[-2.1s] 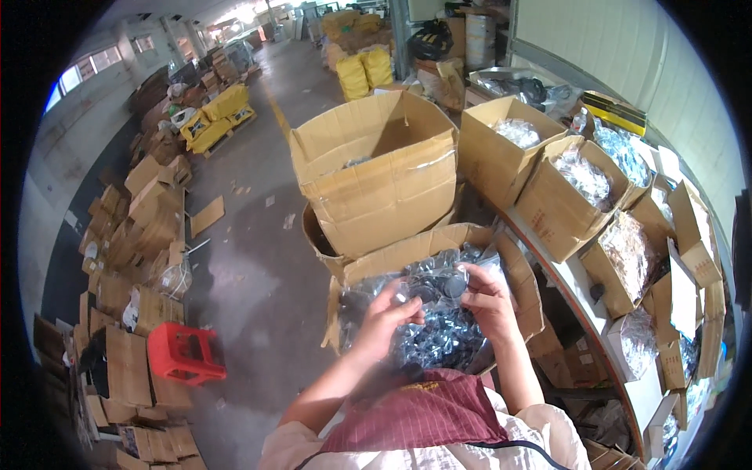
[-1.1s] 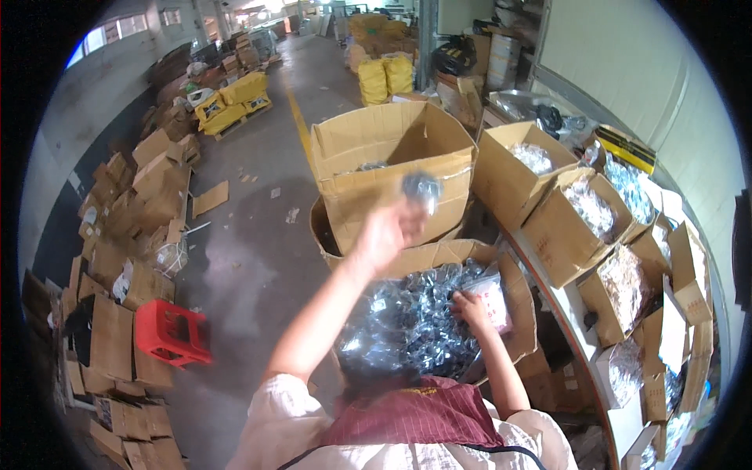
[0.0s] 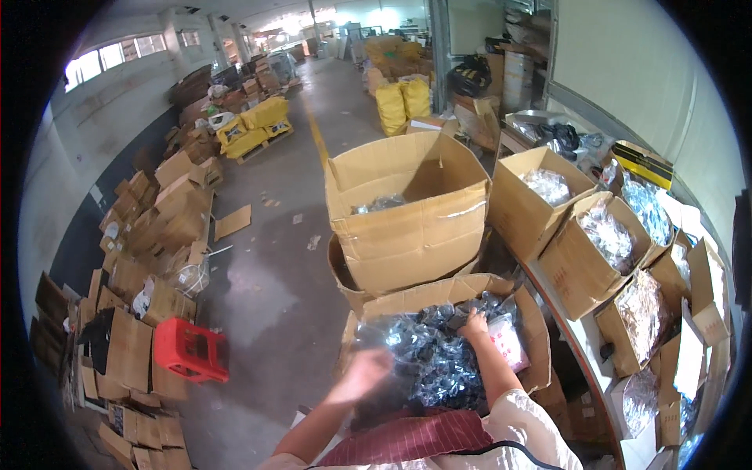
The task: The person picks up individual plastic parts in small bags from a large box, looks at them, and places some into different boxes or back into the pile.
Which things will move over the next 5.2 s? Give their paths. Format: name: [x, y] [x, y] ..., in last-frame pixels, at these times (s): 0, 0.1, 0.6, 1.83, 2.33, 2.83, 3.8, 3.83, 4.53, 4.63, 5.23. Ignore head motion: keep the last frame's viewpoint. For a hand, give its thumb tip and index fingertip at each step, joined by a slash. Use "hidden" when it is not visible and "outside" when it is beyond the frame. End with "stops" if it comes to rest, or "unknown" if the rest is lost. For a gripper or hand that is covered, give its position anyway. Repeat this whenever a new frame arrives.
small clear bag of black plastic parts: [462, 317] [458, 314] [435, 331] [437, 295] hidden hidden hidden hidden hidden hidden hidden
small clear bag of black plastic parts: hidden hidden hidden hidden hidden [467, 308] [433, 325] [434, 324] [413, 237] [413, 186] hidden
left hand: [380, 357]/[386, 353] [387, 353]/[394, 349] [416, 340]/[416, 319] [411, 287]/[427, 310] [397, 291]/[415, 294] [370, 364]/[374, 358] [401, 334]/[411, 323] [401, 335]/[411, 324] [379, 255]/[404, 251] [365, 232]/[397, 222] [398, 337]/[402, 332]
right hand: [456, 331]/[473, 309] [454, 329]/[471, 312] [444, 353]/[453, 321] [484, 316]/[474, 314] [481, 306]/[491, 294] [465, 315]/[478, 299] [460, 335]/[456, 308] [462, 334]/[457, 309] [498, 300]/[503, 300] [506, 303]/[515, 302] [491, 297]/[493, 293]

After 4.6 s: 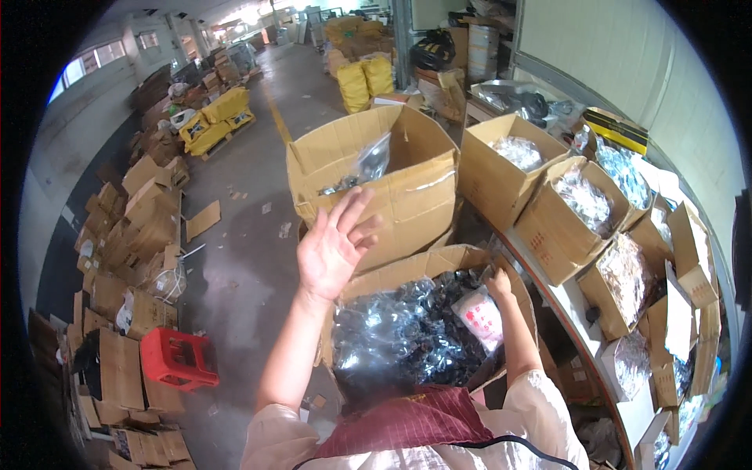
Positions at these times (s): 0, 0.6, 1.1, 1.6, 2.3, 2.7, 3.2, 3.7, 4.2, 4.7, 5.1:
small clear bag of black plastic parts: hidden [456, 263] [427, 295] [419, 306] [330, 157] hidden hidden hidden hidden hidden hidden
small clear bag of black plastic parts: hidden hidden hidden hidden hidden hidden [431, 285] [408, 307] [406, 283] hidden hidden
left hand: [324, 215]/[358, 200] [374, 319]/[378, 314] [408, 308]/[412, 290] [390, 307]/[400, 301] [365, 248]/[385, 239] [374, 329]/[386, 329] [403, 319]/[402, 311] [390, 315]/[392, 301] [382, 273]/[393, 271] [388, 289]/[403, 286] [383, 317]/[393, 314]
right hand: [482, 273]/[490, 271] [465, 268]/[466, 264] [464, 292]/[446, 286] [436, 320]/[441, 284] [473, 291]/[483, 280] [463, 290]/[477, 280] [428, 302]/[440, 284] [424, 330]/[427, 302] [447, 289]/[444, 287] [455, 315]/[455, 304] [460, 305]/[457, 301]

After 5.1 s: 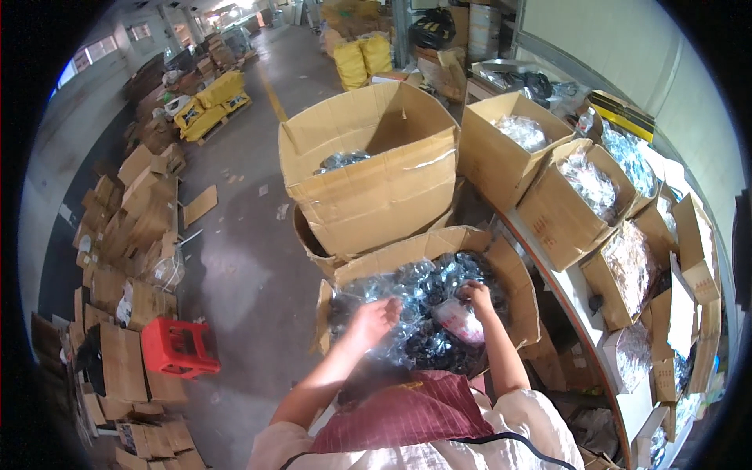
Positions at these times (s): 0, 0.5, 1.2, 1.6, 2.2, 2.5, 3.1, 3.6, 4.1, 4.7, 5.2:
small clear bag of black plastic parts: [466, 291] [428, 288] [431, 296] [348, 134] hidden hidden hidden hidden hidden hidden hidden
small clear bag of black plastic parts: hidden hidden hidden hidden [459, 287] [448, 297] [440, 303] [424, 293] [355, 156] hidden hidden
left hand: [384, 300]/[394, 297] [413, 301]/[414, 283] [409, 293]/[415, 275] [360, 187]/[388, 179] [397, 310]/[402, 302] [429, 314]/[432, 292] [413, 306]/[419, 302] [402, 278]/[416, 280] [378, 261]/[394, 260] [431, 312]/[435, 291] [426, 314]/[431, 289]
right hand: [464, 288]/[461, 284] [457, 290]/[448, 277] [450, 316]/[447, 285] [494, 291]/[507, 279] [465, 310]/[469, 273] [458, 322]/[466, 277] [467, 294]/[454, 296] [469, 281]/[459, 281] [479, 334]/[491, 315] [462, 322]/[478, 274] [468, 309]/[466, 288]

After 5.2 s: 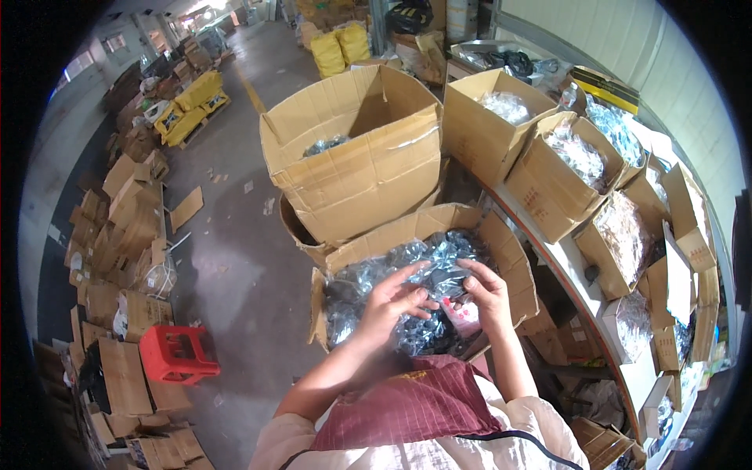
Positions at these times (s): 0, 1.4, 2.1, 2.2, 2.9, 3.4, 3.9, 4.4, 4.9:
small clear bag of black plastic parts: hidden hidden [467, 277] [460, 281] [437, 286] [433, 283] [298, 149] hidden hidden
small clear bag of black plastic parts: hidden hidden hidden hidden hidden hidden hidden [481, 266] [444, 281]
left hand: [423, 292]/[427, 266] [374, 286]/[387, 286] [405, 308]/[410, 300] [421, 304]/[426, 292] [419, 305]/[417, 276] [402, 285]/[411, 270] [349, 219]/[376, 216] [369, 293]/[376, 287] [421, 294]/[424, 270]
right hand: [466, 284]/[462, 263] [475, 282]/[479, 278] [482, 292]/[490, 274] [479, 295]/[488, 278] [469, 283]/[464, 271] [467, 282]/[458, 277] [479, 312]/[483, 307] [480, 273]/[491, 265] [469, 283]/[465, 267]

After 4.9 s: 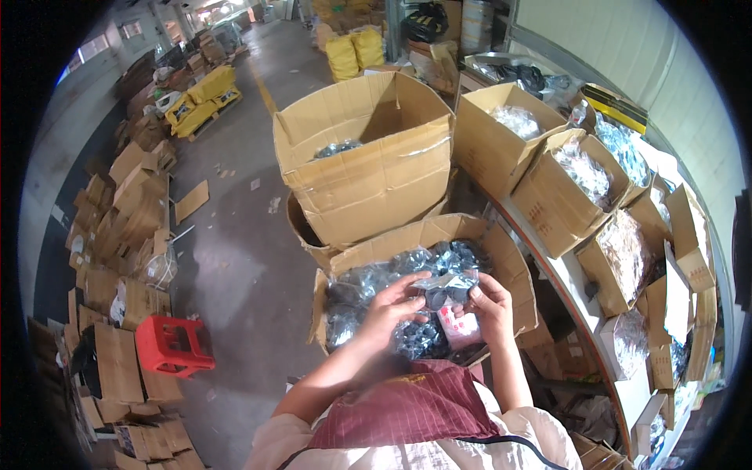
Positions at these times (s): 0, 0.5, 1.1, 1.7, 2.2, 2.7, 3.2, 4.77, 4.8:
small clear bag of black plastic parts: [447, 289] [443, 296] [446, 293] [408, 229] [340, 144] hidden hidden hidden hidden
small clear bag of black plastic parts: hidden hidden hidden hidden hidden [458, 288] [436, 294] [344, 134] [342, 137]
left hand: [425, 301]/[428, 277] [412, 291]/[418, 293] [420, 299]/[429, 286] [370, 230]/[387, 229] [380, 277]/[391, 272] [406, 300]/[413, 292] [418, 305]/[421, 283] [361, 217]/[381, 205] [370, 234]/[387, 225]
right hand: [472, 292]/[468, 276] [474, 294]/[473, 292] [473, 288]/[467, 289] [461, 281]/[458, 281] [476, 338]/[482, 331] [472, 312]/[468, 282] [464, 309]/[460, 287] [474, 317]/[486, 298] [471, 317]/[484, 299]

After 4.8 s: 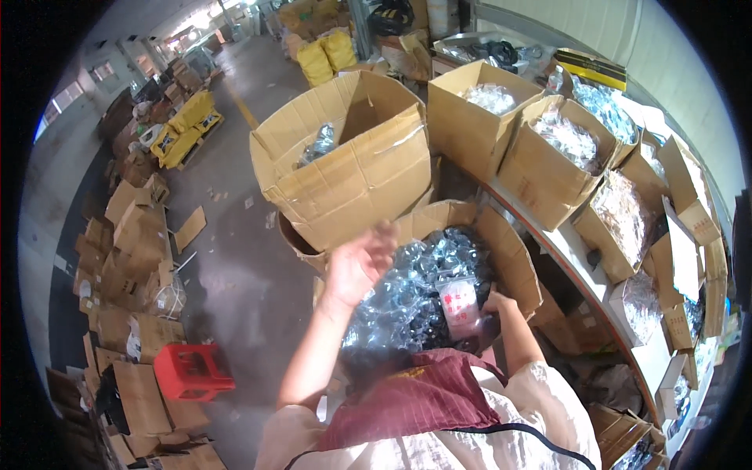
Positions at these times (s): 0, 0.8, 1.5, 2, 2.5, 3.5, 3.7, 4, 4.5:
small clear bag of black plastic parts: hidden [481, 268] [450, 280] [456, 285] [378, 149] hidden hidden hidden hidden
small clear bag of black plastic parts: hidden hidden hidden hidden hidden [507, 299] [491, 319] [494, 301] [467, 291]
small clear bag of black plastic parts: hidden hidden hidden hidden hidden hidden hidden [430, 259] [421, 232]
left hand: [361, 233]/[377, 221] [395, 298]/[403, 293] [422, 292]/[428, 275] [433, 297]/[438, 281] [324, 192]/[345, 177] [444, 303]/[442, 279] [438, 302]/[435, 280] [427, 272]/[429, 266] [403, 243]/[420, 231]
right hand: [482, 302]/[494, 284] [486, 282]/[486, 261] [470, 300]/[471, 266] [467, 297]/[468, 274] [475, 259]/[477, 250] [534, 300]/[517, 291] [511, 316]/[494, 310] [506, 295]/[492, 285] [482, 285]/[468, 274]

